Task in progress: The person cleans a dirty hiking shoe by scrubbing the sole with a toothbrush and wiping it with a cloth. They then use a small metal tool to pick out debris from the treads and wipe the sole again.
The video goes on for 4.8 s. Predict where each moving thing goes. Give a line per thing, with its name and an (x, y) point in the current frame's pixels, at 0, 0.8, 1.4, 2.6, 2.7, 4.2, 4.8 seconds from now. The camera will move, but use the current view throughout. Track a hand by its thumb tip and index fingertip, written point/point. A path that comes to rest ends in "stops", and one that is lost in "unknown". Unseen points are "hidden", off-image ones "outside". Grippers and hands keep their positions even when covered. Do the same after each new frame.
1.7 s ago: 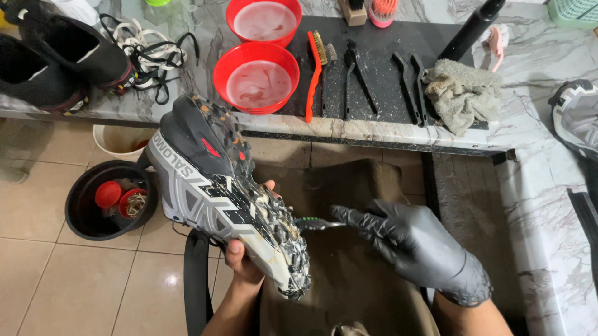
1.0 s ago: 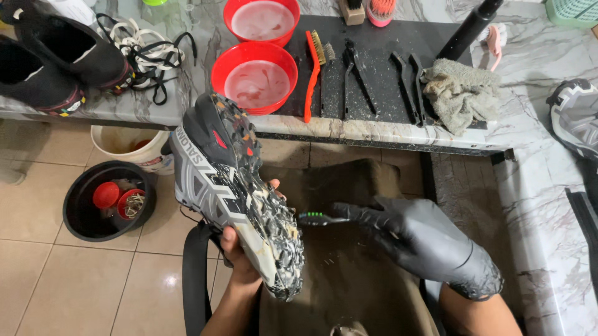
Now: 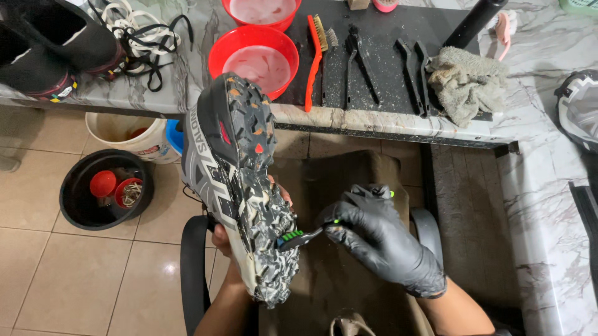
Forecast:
grey and black Salomon hiking shoe: (239, 187) (240, 190) (243, 192) (243, 187) (245, 188) (259, 202) (269, 203)
green and black toothbrush: (325, 227) (333, 214) (306, 216) (336, 132) (331, 95) (322, 188) (333, 191)
left hand: (217, 236)/(270, 188) (207, 229)/(255, 181) (218, 234)/(263, 190) (222, 218)/(241, 202) (214, 219)/(254, 193) (217, 237)/(280, 198) (225, 233)/(295, 213)
right hand: (333, 235)/(329, 234) (342, 225)/(336, 212) (321, 220)/(311, 215) (344, 144)/(341, 141) (347, 114)/(335, 102) (324, 194)/(328, 191) (327, 171)/(347, 193)

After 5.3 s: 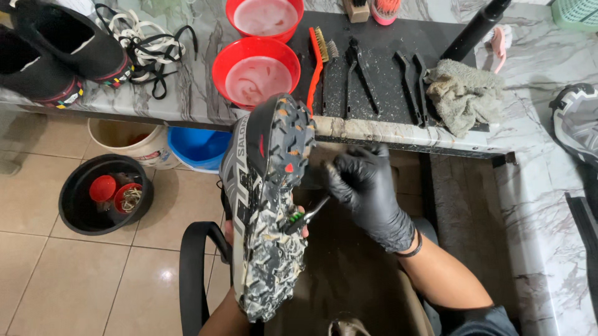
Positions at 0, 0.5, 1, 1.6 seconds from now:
green and black toothbrush: (326, 198) (330, 188) (331, 197) (327, 231)
left hand: (229, 228)/(289, 206) (236, 232)/(293, 210) (245, 231)/(291, 209) (264, 243)/(285, 221)
right hand: (322, 175)/(340, 197) (334, 162)/(351, 188) (335, 166)/(352, 194) (326, 181)/(341, 203)

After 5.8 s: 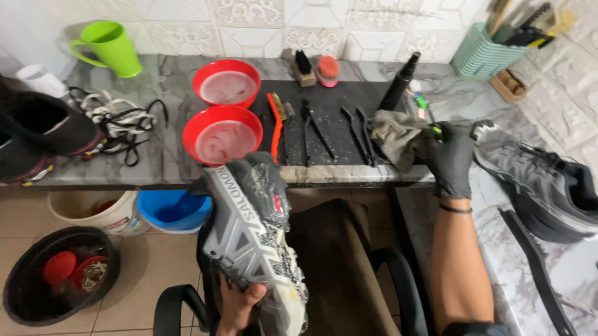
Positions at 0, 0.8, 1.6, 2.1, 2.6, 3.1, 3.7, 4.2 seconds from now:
grey and black Salomon hiking shoe: (257, 243) (265, 240) (257, 242) (153, 228) (145, 236) (235, 241) (286, 218) (267, 222)
green and black toothbrush: (431, 119) (306, 273) (348, 256) (304, 319) (326, 272) (479, 102) (343, 213) (315, 246)
grey-beige cloth: (402, 136) (293, 184) (311, 223) (275, 273) (276, 253) (442, 160) (445, 164) (445, 164)
left hand: (260, 287)/(230, 258) (275, 275)/(250, 242) (269, 280)/(243, 246) (179, 258)/(145, 245) (152, 273)/(176, 229) (234, 286)/(257, 239) (244, 272)/(221, 205) (237, 234)/(239, 232)
right hand: (426, 138)/(432, 138) (302, 239)/(295, 221) (318, 243)/(296, 213) (280, 296)/(278, 290) (301, 260)/(309, 255) (471, 114)/(483, 93) (308, 272)/(309, 211) (289, 287)/(299, 232)

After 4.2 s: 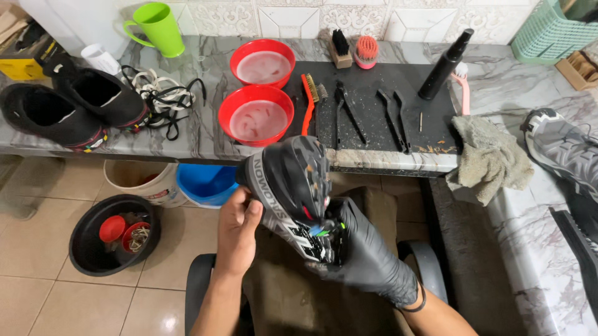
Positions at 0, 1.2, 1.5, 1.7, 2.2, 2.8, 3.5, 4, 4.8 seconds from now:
grey and black Salomon hiking shoe: (292, 201) (262, 228) (267, 227) (269, 229) (251, 232) (265, 193) (254, 199) (238, 201) (233, 212)
green and black toothbrush: (336, 227) (355, 133) (366, 134) (385, 124) (383, 131) stops
grey-beige cloth: (490, 158) (490, 158) (490, 158) (490, 158) (481, 134) (352, 215) (332, 242) (346, 250) (472, 145)
left hand: (262, 209)/(264, 208) (197, 193)/(227, 173) (202, 192)/(230, 171) (206, 196)/(234, 176) (193, 202)/(215, 174) (202, 201)/(214, 165) (196, 215)/(218, 186) (169, 208)/(193, 168) (162, 214)/(187, 175)
right hand: (309, 266)/(322, 214) (367, 155)/(363, 137) (377, 154)/(374, 138) (393, 145)/(390, 126) (465, 152)/(499, 134) (376, 248)/(411, 214) (350, 248)/(345, 220) (368, 249)/(355, 246) (487, 139)/(497, 128)

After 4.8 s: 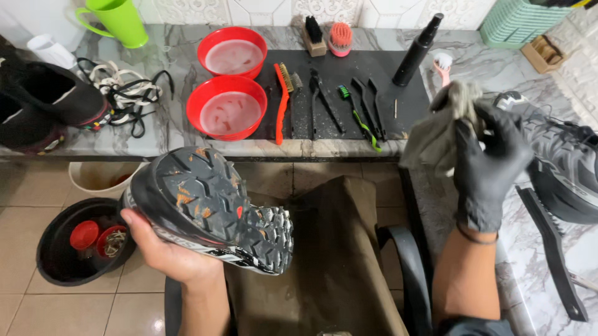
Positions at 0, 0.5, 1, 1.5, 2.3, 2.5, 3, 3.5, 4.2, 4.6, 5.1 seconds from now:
grey and black Salomon hiking shoe: (207, 211) (218, 209) (226, 205) (245, 210) (247, 206) (246, 208) (248, 207) (248, 207) (254, 211) (260, 214) (277, 225)
grey-beige cloth: (442, 131) (429, 127) stops
small thin metal pick: (395, 108) (393, 107) (333, 188) (303, 234) (301, 232) (299, 240) (303, 232) (302, 235) (307, 217) (308, 227) (305, 220)
left hand: (128, 218)/(154, 175) (133, 205)/(161, 171) (157, 191)/(170, 172) (182, 190)/(204, 164) (188, 185)/(212, 160) (190, 185)/(212, 163) (193, 187)/(215, 162) (190, 186)/(213, 160) (190, 175)/(212, 156) (196, 177)/(218, 157) (218, 177)/(252, 161)
right hand: (458, 124)/(468, 113) (396, 112)/(403, 114) (347, 206)/(347, 204) (320, 240)/(319, 238) (320, 237)/(311, 238) (315, 240)/(306, 240) (320, 236)/(315, 236) (318, 238)/(312, 239) (316, 220)/(318, 223) (316, 226)/(319, 229) (325, 223)/(321, 224)

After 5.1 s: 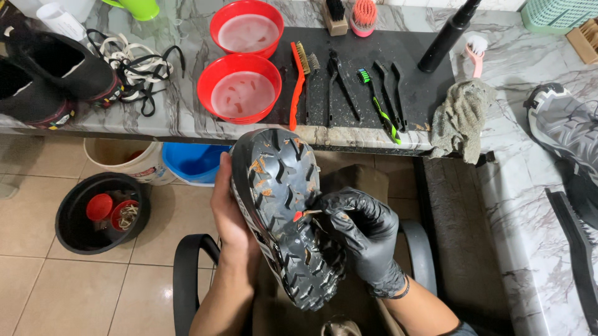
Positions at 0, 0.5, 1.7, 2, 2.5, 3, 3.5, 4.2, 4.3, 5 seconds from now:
left hand: (226, 161)/(262, 146) (232, 165)/(266, 147) (236, 168)/(268, 149) (236, 168)/(269, 149) (240, 168)/(269, 154) (242, 169)/(273, 150) (243, 167)/(270, 148) (247, 167)/(275, 152) stops
right hand: (336, 216)/(332, 216) (341, 217)/(339, 213) (332, 216)/(331, 213) (332, 218)/(332, 211) (333, 218)/(333, 212) (330, 220)/(330, 218) (327, 219)/(328, 215) (324, 221)/(320, 218) stops

